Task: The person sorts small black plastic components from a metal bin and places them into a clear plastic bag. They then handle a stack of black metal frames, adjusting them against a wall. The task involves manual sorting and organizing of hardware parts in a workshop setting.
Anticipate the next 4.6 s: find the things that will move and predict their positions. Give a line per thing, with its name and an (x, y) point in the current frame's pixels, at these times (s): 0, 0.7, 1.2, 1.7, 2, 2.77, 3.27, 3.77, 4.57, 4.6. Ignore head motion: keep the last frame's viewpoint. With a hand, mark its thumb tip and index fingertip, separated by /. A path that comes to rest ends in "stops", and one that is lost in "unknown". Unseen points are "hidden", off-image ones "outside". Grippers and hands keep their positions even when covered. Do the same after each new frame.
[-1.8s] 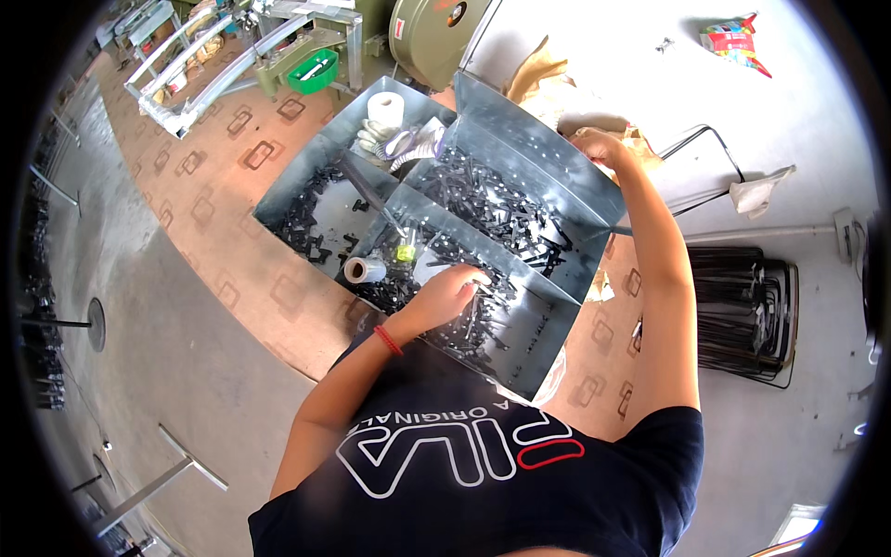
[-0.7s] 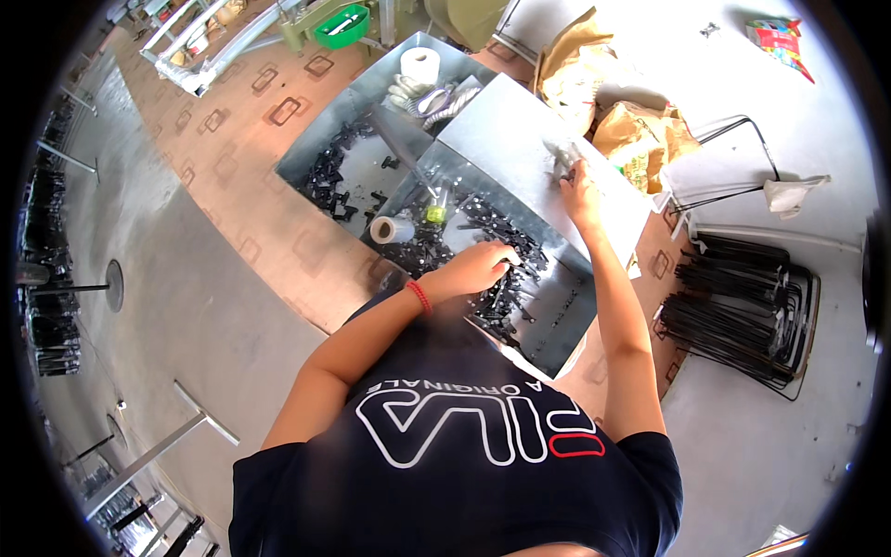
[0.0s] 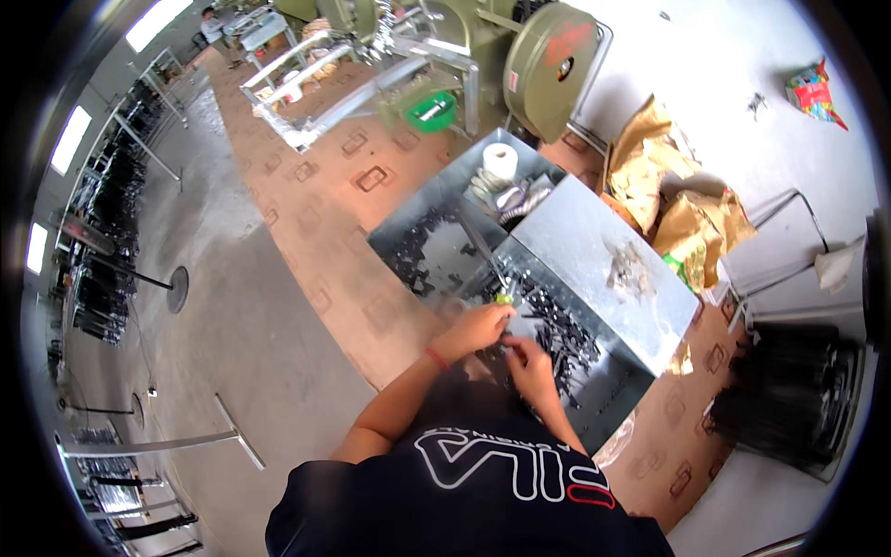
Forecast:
small black plastic part: hidden hidden hidden hidden hidden (439, 233) (443, 237) (449, 241) (452, 252) (453, 252)
left hand: (507, 323)/(514, 315) (533, 339)/(537, 338) (541, 354)/(550, 352) (510, 337)/(529, 336) (445, 302)/(462, 296) (409, 278)/(410, 279) (416, 274)/(414, 275) (431, 258)/(430, 248) (440, 264)/(446, 243) (440, 263)/(446, 242)
right hand: (511, 354)/(510, 341) (515, 376)/(512, 372) (531, 391)/(525, 386) (499, 376)/(498, 371) (457, 335)/(450, 329) (437, 235)/(441, 237) (421, 254)/(428, 243) (457, 247)/(455, 241) (449, 258)/(459, 243) (449, 258)/(459, 242)

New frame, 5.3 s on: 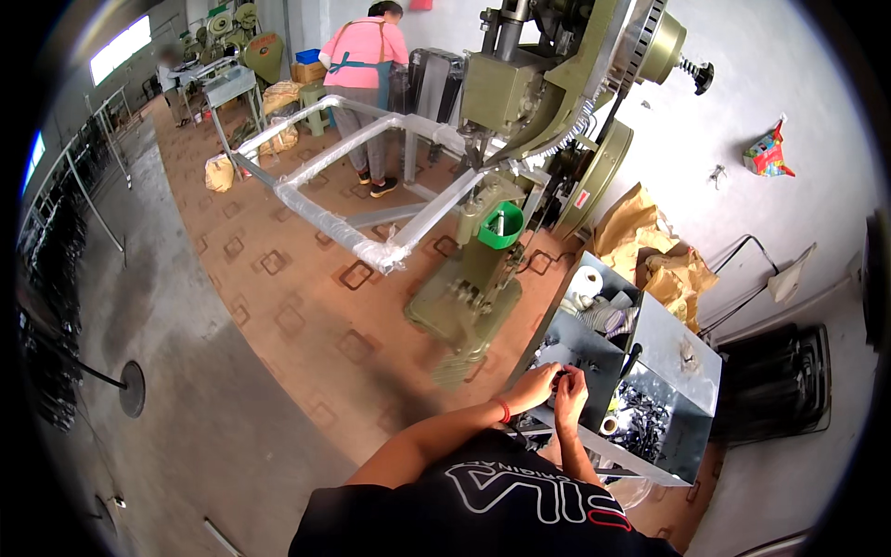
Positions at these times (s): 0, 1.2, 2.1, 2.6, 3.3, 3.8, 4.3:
left hand: (553, 380)/(558, 371) (555, 377)/(553, 368) (570, 380)/(561, 377) (570, 373)/(557, 378) (562, 381)/(560, 376) (557, 378)/(560, 376) (552, 381)/(556, 375)

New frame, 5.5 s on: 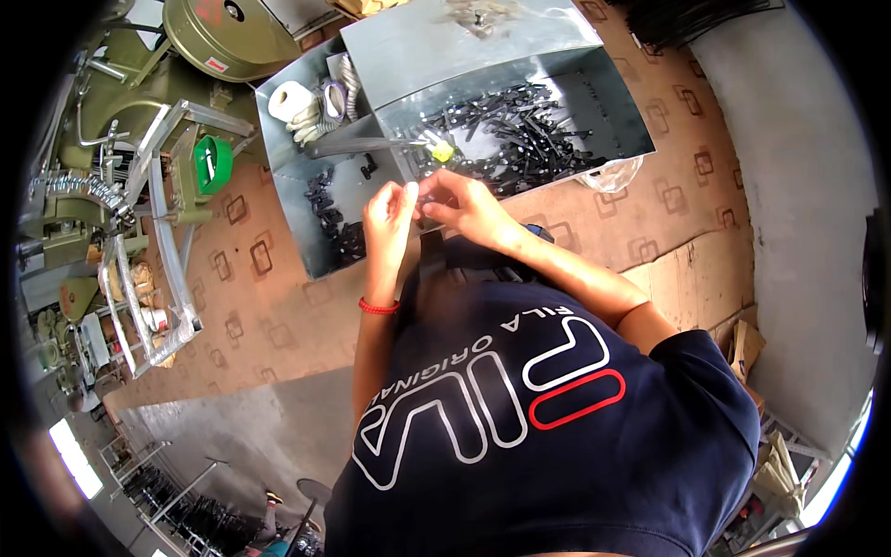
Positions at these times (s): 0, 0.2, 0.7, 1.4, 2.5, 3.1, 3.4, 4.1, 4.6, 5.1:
small black plastic part: (423, 199) (454, 166) (494, 139) (459, 162) (440, 177) (462, 143) (448, 136) hidden hidden hidden
left hand: (412, 182)/(414, 204) (430, 160)/(435, 168) (411, 180)/(408, 167) (424, 180)/(412, 164) (421, 211)/(424, 192) (423, 196)/(430, 179) (397, 181)/(420, 164) (419, 160)/(421, 156) (426, 170)/(416, 156) (431, 166)/(408, 158)
right hand: (427, 206)/(424, 193) (469, 176)/(465, 166) (499, 144)/(497, 137) (462, 168)/(451, 162) (440, 186)/(435, 184) (450, 154)/(451, 155) (445, 149)/(442, 151) (442, 172)/(435, 161) (442, 194)/(446, 192) (444, 190)/(445, 188)

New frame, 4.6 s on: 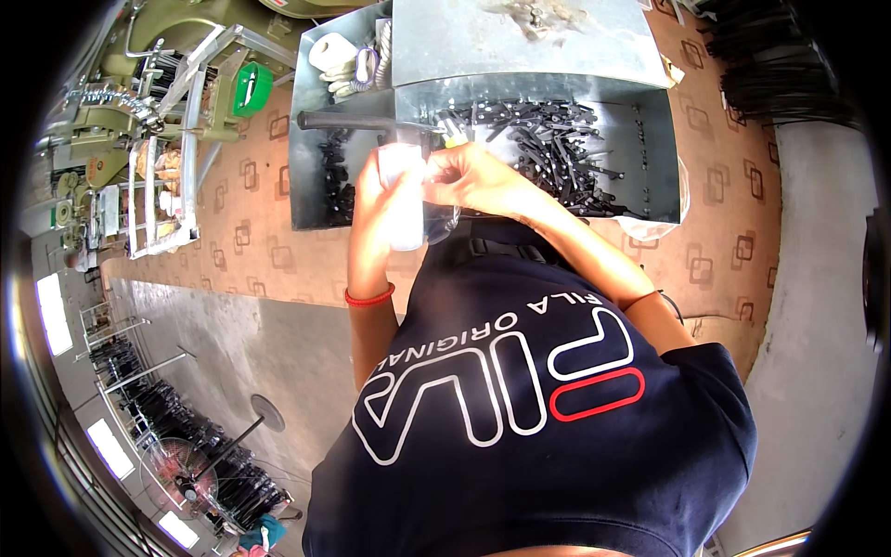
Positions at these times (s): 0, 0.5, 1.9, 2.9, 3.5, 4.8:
small roll of clear plastic film: (404, 196) (399, 195) (399, 199) (326, 200) (468, 175) (464, 187)
small black plastic part: hidden hidden (458, 163) (499, 160) (534, 142) (497, 150)
piece of clear plastic film: hidden hidden (442, 202) (455, 168) (491, 144) (462, 149)
left hand: (413, 165)/(411, 147) (417, 163)/(399, 148) (402, 167)/(398, 147) (273, 191)/(291, 172) (469, 175)/(455, 152) (448, 160)/(453, 156)
right hand: (421, 194)/(429, 192) (425, 190)/(431, 188) (440, 181)/(438, 181) (474, 163)/(497, 172) (506, 141)/(511, 143) (473, 148)/(477, 163)

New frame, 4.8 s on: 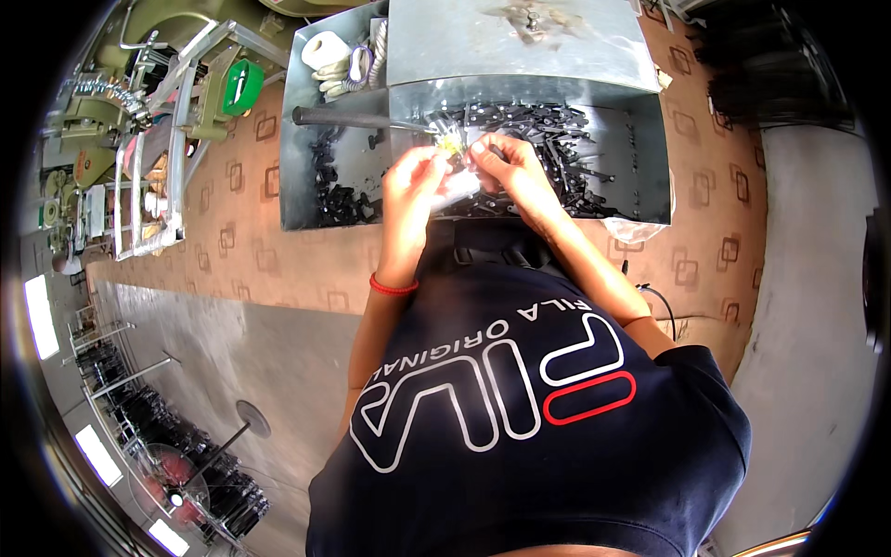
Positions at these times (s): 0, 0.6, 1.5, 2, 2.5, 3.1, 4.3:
small black plastic part: (493, 150) (511, 163) (500, 152) (514, 149) (504, 153) (493, 159) (496, 172)
piece of clear plastic film: (458, 149) (483, 158) (465, 147) (464, 140) (473, 140) (466, 160) (461, 178)
left hand: (444, 160)/(448, 157) (471, 153)/(468, 150) (448, 148)/(441, 157) (429, 146)/(428, 160) (437, 145)/(437, 153) (456, 150)/(457, 160) (437, 159)/(441, 166)
right hand: (469, 149)/(472, 164) (482, 165)/(490, 164) (470, 149)/(475, 150) (485, 142)/(492, 145) (500, 124)/(493, 123) (467, 166)/(466, 173) (475, 185)/(483, 188)

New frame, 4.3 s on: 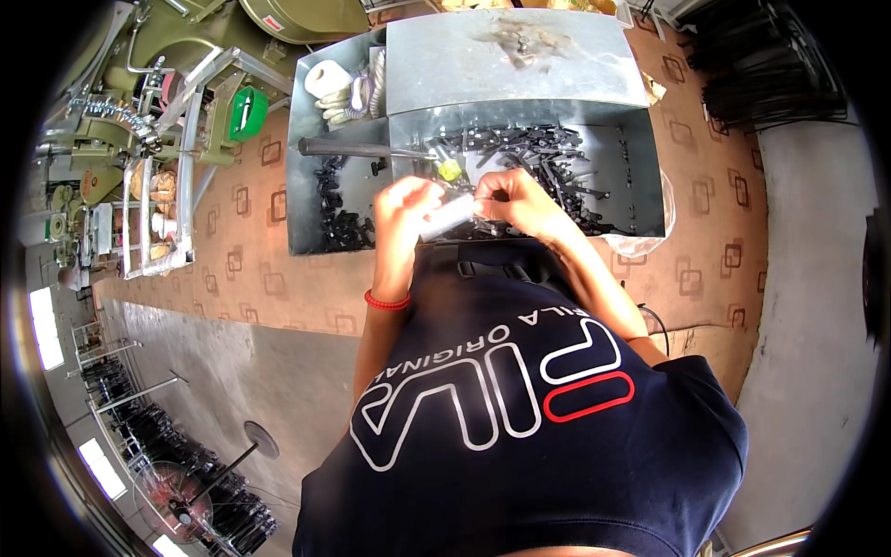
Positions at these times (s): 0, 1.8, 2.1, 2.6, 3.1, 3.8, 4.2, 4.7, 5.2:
small black plastic part: (493, 196) (476, 185) (465, 184) (453, 186) (460, 191) (467, 192) (463, 210) (474, 203) (464, 195)
left hand: (436, 186)/(440, 192) (463, 197)/(463, 180) (453, 193)/(452, 180) (447, 190)/(442, 185) (447, 197)/(446, 190) (451, 196)/(447, 183) (442, 191)/(441, 187) (469, 213)/(463, 205) (463, 202)/(454, 198)
right hand: (473, 209)/(481, 212) (467, 188)/(466, 192) (469, 184)/(473, 195) (462, 196)/(454, 181) (469, 196)/(466, 187) (475, 189)/(469, 193) (470, 211)/(467, 209) (482, 211)/(479, 199) (466, 201)/(472, 188)

